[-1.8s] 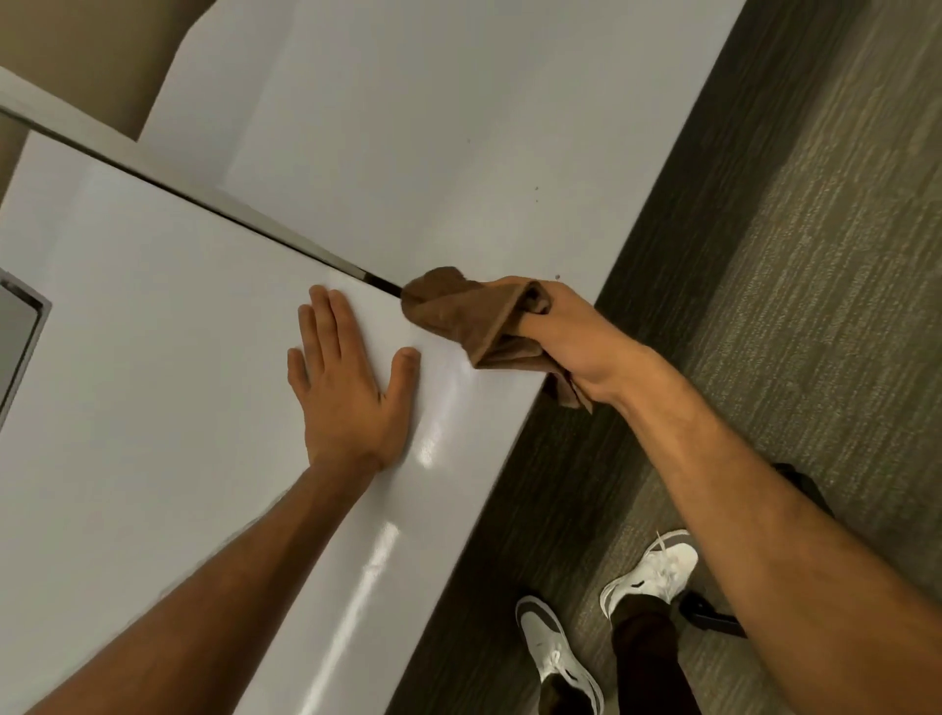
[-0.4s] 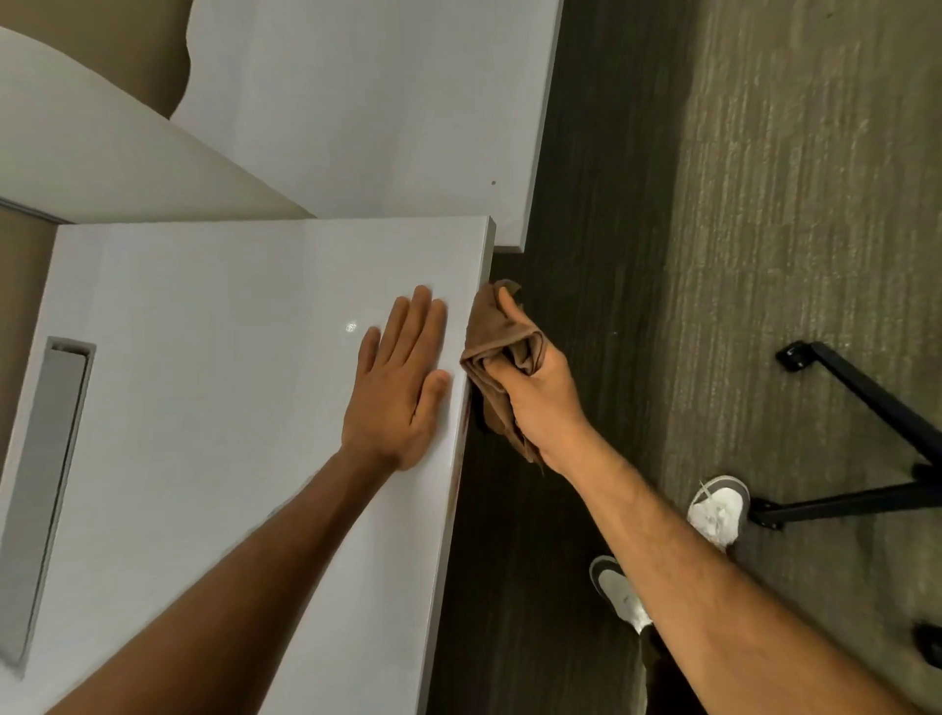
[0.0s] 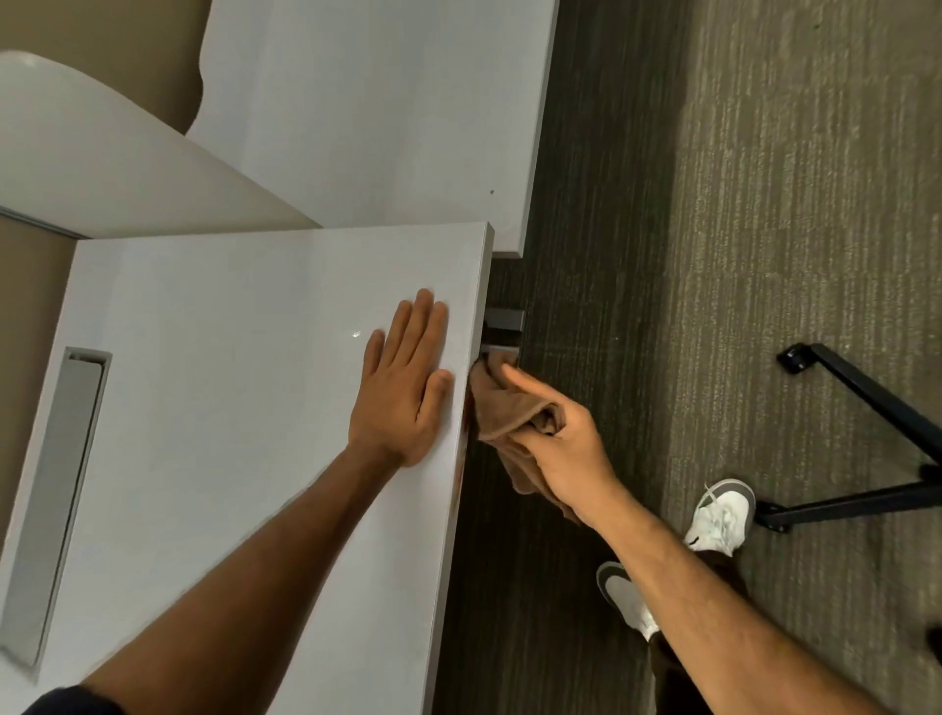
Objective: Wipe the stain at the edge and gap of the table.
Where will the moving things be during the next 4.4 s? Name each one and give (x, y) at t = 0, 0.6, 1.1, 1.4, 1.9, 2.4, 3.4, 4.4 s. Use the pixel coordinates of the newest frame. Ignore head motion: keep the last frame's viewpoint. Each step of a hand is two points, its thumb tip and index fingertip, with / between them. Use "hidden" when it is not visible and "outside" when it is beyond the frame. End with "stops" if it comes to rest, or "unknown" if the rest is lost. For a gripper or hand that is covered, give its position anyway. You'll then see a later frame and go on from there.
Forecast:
brown cloth: (511, 419) (496, 410) (529, 440) (498, 384) (466, 515) (449, 614) (476, 397) (401, 336)
left hand: (442, 365)/(434, 305) (442, 363)/(433, 304) (444, 363)/(432, 304) (444, 362)/(432, 303) (442, 361)/(430, 303) (441, 362)/(431, 304) (444, 364)/(433, 305) (276, 528)/(218, 504)
right hand: (505, 419)/(515, 360) (472, 435)/(491, 356) (515, 442)/(532, 392) (476, 399)/(506, 334) (448, 538)/(481, 456) (425, 630)/(476, 542) (458, 423)/(485, 355) (392, 372)/(381, 294)

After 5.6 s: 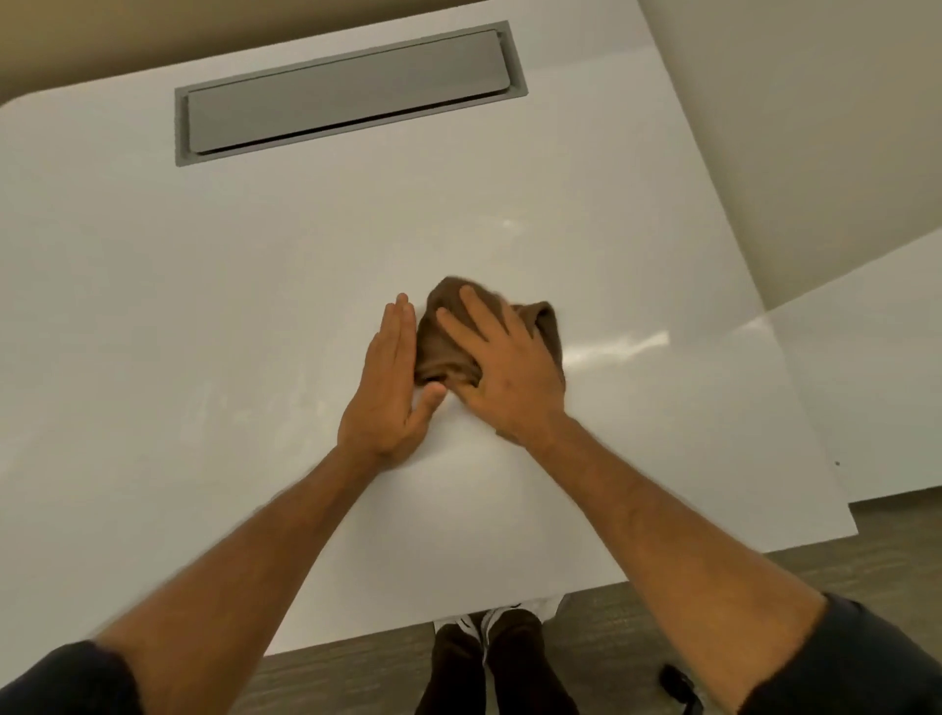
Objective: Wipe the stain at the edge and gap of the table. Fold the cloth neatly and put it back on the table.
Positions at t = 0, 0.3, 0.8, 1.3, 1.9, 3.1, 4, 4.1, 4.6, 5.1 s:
brown cloth: (480, 335) (543, 448) (740, 480) (509, 494) (381, 641) (367, 523) hidden hidden (407, 634) (401, 457)
left hand: (441, 373)/(405, 313) (454, 395)/(430, 327) (455, 462)/(433, 382) (443, 460)/(431, 387) (327, 553)/(344, 480) (105, 525)/(185, 408) (265, 713)/(324, 665) (152, 682)/outside unknown
right hand: (449, 379)/(448, 319) (520, 485)/(514, 424) (688, 500)/(745, 459) (483, 529)/(495, 462) (380, 583)/(352, 549) unknown

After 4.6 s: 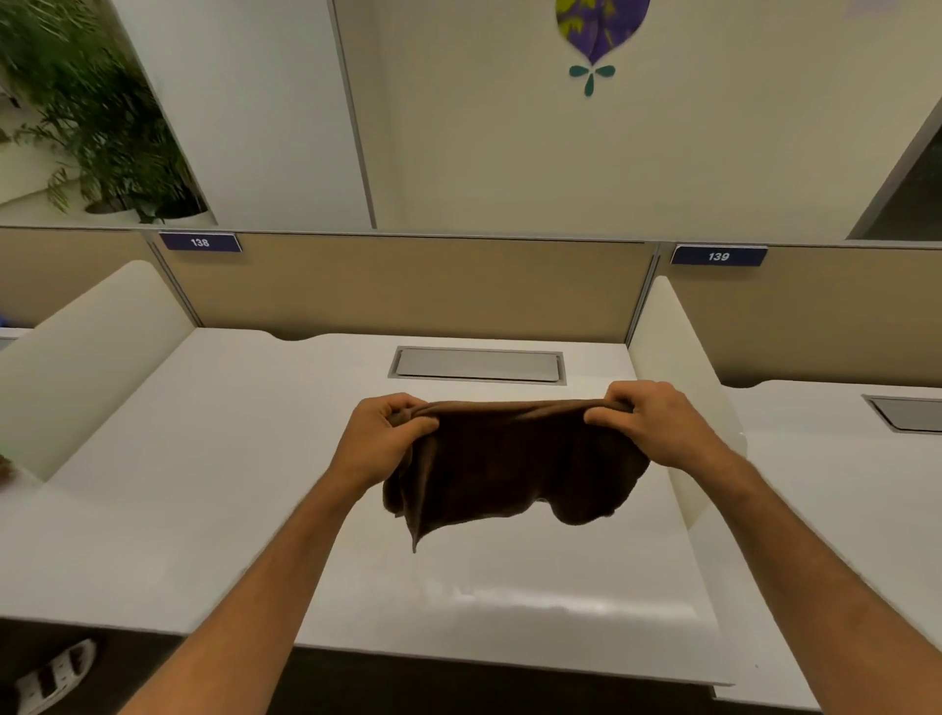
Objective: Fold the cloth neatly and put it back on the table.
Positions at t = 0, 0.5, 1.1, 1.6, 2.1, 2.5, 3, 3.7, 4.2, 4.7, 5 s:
brown cloth: (512, 460) (497, 477) (556, 425) (521, 473) (521, 485) (510, 517) (512, 472) (510, 469) (484, 461) (484, 463) (493, 461)
left hand: (432, 415)/(436, 412) (423, 430)/(427, 425) (505, 395)/(507, 394) (488, 491)/(485, 485) (486, 535)/(498, 533) (462, 562)/(474, 564) (468, 445)/(477, 439) (500, 472)/(495, 471) (473, 461)/(467, 451) (466, 470)/(463, 490) (481, 447)/(497, 465)
right hand: (584, 410)/(599, 424) (569, 482)/(571, 480) (575, 479)/(571, 468) (528, 526)/(531, 511) (569, 545)/(559, 538) (551, 588)/(549, 590) (550, 455)/(547, 455) (529, 484)/(539, 479) (482, 483)/(491, 470) (487, 469)/(489, 468) (507, 476)/(500, 466)

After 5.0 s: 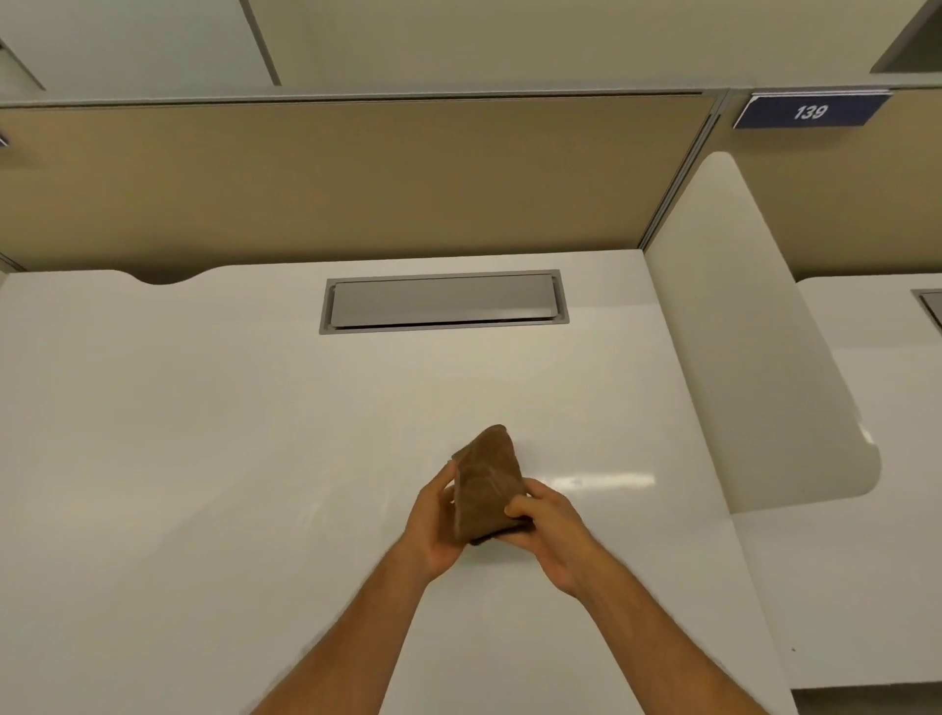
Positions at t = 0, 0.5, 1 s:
brown cloth: (489, 485) (599, 433) (643, 389)
left hand: (468, 463)/(492, 476) (588, 413)/(576, 398) (627, 386)/(616, 357)
right hand: (513, 517)/(500, 497) (633, 474)/(622, 442) (670, 420)/(672, 401)

